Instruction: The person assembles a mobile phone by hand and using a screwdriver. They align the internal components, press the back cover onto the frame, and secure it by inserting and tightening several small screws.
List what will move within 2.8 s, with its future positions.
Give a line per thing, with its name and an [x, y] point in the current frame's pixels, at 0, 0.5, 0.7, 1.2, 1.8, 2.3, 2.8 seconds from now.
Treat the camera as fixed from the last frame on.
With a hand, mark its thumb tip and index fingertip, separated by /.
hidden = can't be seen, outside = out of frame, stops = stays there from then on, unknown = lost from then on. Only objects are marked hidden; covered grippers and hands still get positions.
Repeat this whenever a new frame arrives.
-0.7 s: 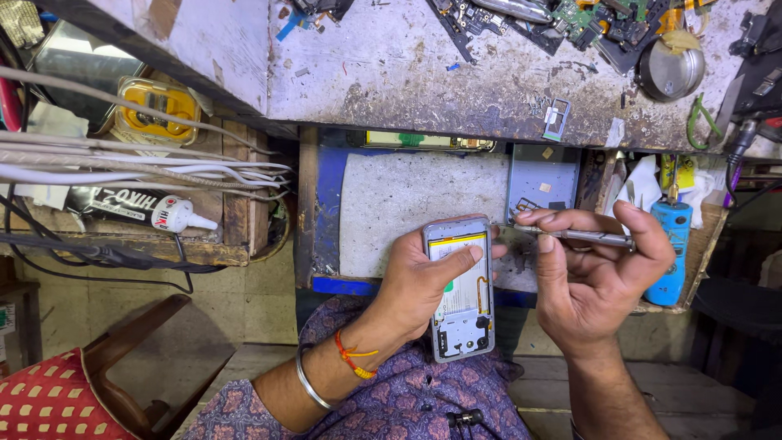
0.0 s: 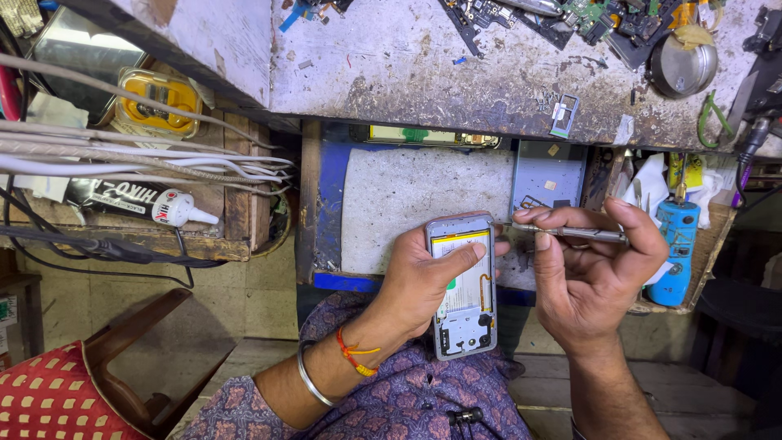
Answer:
silver precision screwdriver: [566, 232] [562, 233] [557, 232] [521, 227] [517, 225] stops
right hand: [541, 235]/[604, 208] [539, 237]/[602, 209] [530, 238]/[589, 207] [534, 252]/[552, 235] [535, 249]/[541, 224] [540, 247]/[536, 223] [536, 244]/[537, 219]

